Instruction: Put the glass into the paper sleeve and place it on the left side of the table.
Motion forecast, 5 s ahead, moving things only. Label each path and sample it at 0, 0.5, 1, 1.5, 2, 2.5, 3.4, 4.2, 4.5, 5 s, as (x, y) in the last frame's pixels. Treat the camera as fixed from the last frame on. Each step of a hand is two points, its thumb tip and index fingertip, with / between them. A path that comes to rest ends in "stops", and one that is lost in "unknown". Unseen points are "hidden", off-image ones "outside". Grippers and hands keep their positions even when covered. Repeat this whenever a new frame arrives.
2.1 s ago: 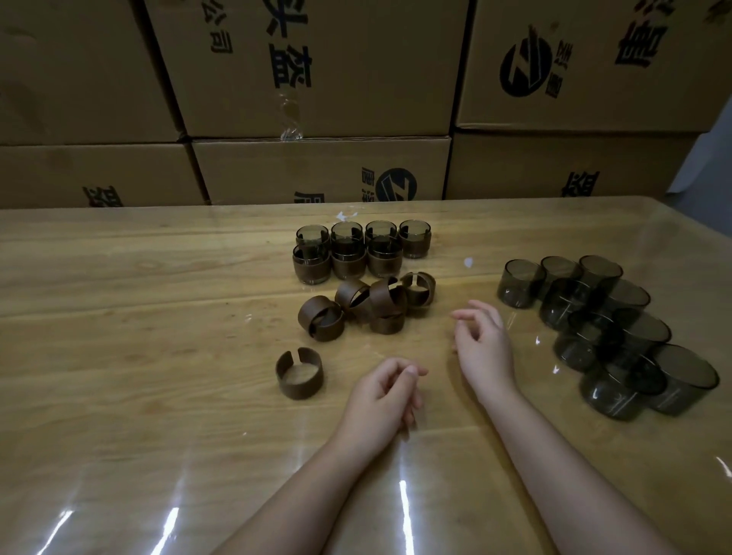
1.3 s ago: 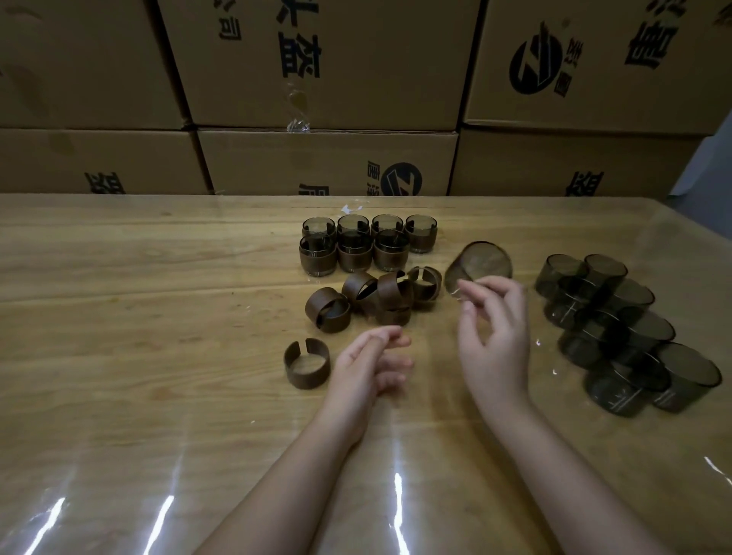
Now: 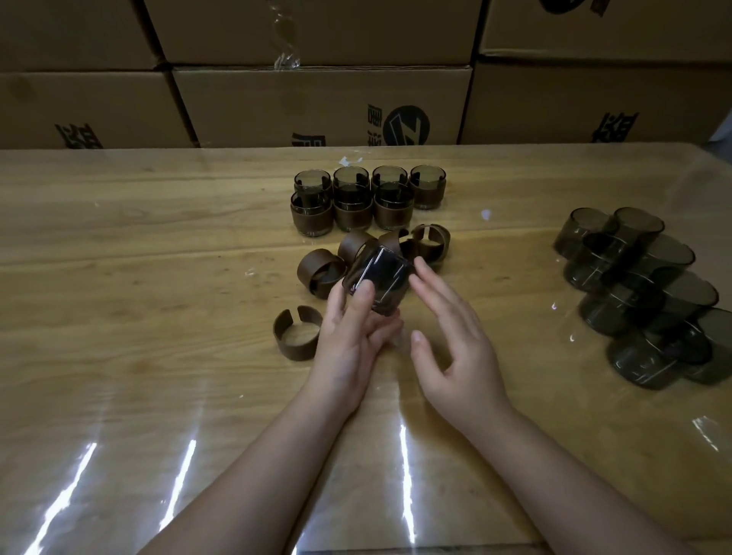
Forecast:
smoky gray glass: (379, 278) (408, 311) (384, 304) (378, 284) (414, 306) (381, 291) (397, 298) (405, 301) (411, 310) (405, 304)
left hand: (377, 285)/(380, 268) (407, 319)/(406, 276) (347, 284)/(399, 297) (376, 280)/(366, 270) (415, 317)/(404, 268) (376, 287)/(374, 270) (391, 285)/(392, 276) (387, 298)/(413, 292) (387, 288)/(400, 275) (388, 292)/(410, 289)
right hand: (418, 330)/(413, 273) (414, 329)/(410, 279) (406, 331)/(414, 271) (412, 324)/(414, 274) (438, 304)/(431, 263) (428, 308)/(401, 300) (408, 316)/(400, 315) (405, 327)/(423, 332) (398, 333)/(423, 344) (400, 332)/(419, 336)

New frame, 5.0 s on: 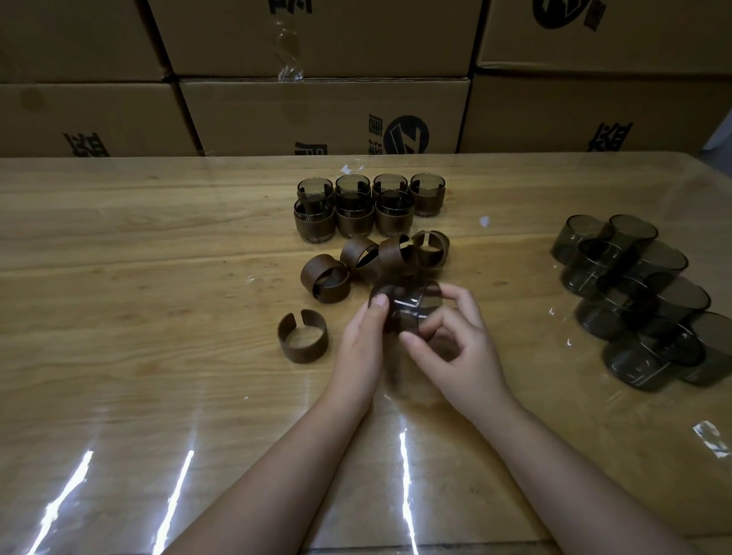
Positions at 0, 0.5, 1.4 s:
smoky gray glass: (406, 308) (411, 314) (418, 338)
left hand: (390, 296)/(411, 293) (414, 315)/(396, 269) (417, 312)/(427, 322)
right hand: (401, 335)/(420, 338) (425, 321)/(432, 306) (422, 327)/(415, 298)

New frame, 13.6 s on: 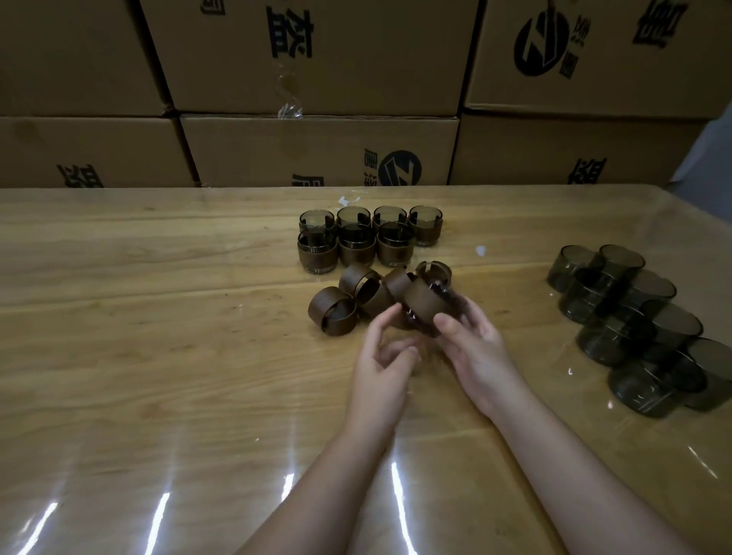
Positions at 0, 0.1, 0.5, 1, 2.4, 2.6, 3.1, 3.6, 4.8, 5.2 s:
smoky gray glass: (432, 306) (452, 291) (482, 246) (433, 242) stops
brown paper sleeve: (428, 304) (448, 291) (480, 248) (432, 248) (432, 247) (432, 247) (436, 252) stops
smoky gray glass: (613, 335) (613, 335) (613, 335) (613, 335) (613, 335) (613, 335) (613, 335) (613, 335) (522, 267) (415, 305)
brown paper sleeve: (435, 275) (435, 275) (435, 275) (435, 275) (439, 287) (439, 287) (441, 291) (478, 321) stops
right hand: (432, 323)/(439, 293) (453, 310)/(457, 288) (475, 255)/(500, 242) (430, 249)/(450, 229) (438, 246)/(451, 239) (434, 246)/(449, 241) (451, 266)/(443, 265) (471, 310)/(464, 295) (481, 318)/(496, 285) (429, 345)/(416, 331)

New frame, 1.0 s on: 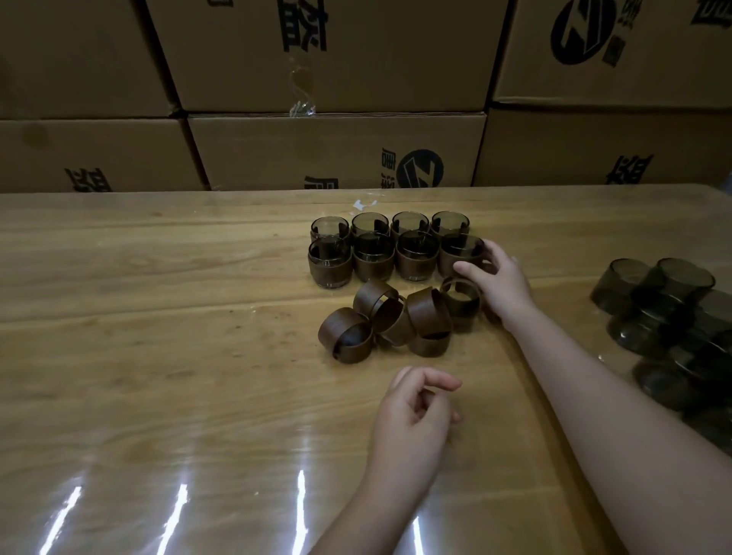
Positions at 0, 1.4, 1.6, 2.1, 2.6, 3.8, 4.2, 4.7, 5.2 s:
smoky gray glass: (675, 378) (675, 378) (675, 378) (675, 378) (675, 378) (578, 295) (445, 341) (449, 359) (426, 360)
brown paper sleeve: (460, 300) (471, 314) (472, 314) (478, 325) (536, 379) stops
left hand: (439, 395)/(461, 390) (442, 398)/(465, 395) (443, 398)/(464, 394) (434, 394)/(457, 391) (429, 393)/(449, 391) (431, 378)/(449, 370) (407, 365)/(421, 333) (423, 349)/(447, 355) (379, 344)/(448, 361)
right hand: (456, 262)/(478, 238) (465, 258)/(479, 249) (461, 258)/(476, 251) (481, 282)/(471, 279) (506, 336)/(497, 318) (524, 355)/(544, 316) (463, 392)/(446, 373) (481, 386)/(484, 338) (460, 385)/(464, 317)

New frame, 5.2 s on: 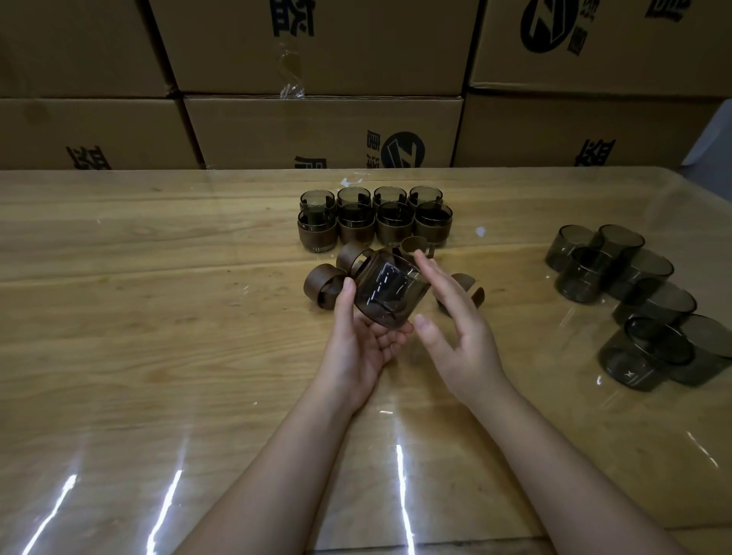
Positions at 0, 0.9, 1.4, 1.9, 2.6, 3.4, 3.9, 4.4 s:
smoky gray glass: (390, 289) (389, 278) (417, 306) (389, 283) (405, 298) (394, 291) (392, 304) (408, 293)
left hand: (354, 281)/(411, 297) (398, 300)/(367, 273) (408, 311)/(401, 283) (372, 282)/(386, 282) (397, 302)/(392, 279) (390, 293)/(380, 273) (382, 293)/(387, 277) (383, 299)/(383, 268)
right hand: (417, 308)/(421, 257) (413, 307)/(414, 263) (446, 293)/(429, 257) (434, 298)/(417, 267) (437, 295)/(423, 259) (418, 306)/(413, 267) (397, 316)/(413, 276) (401, 315)/(434, 269)

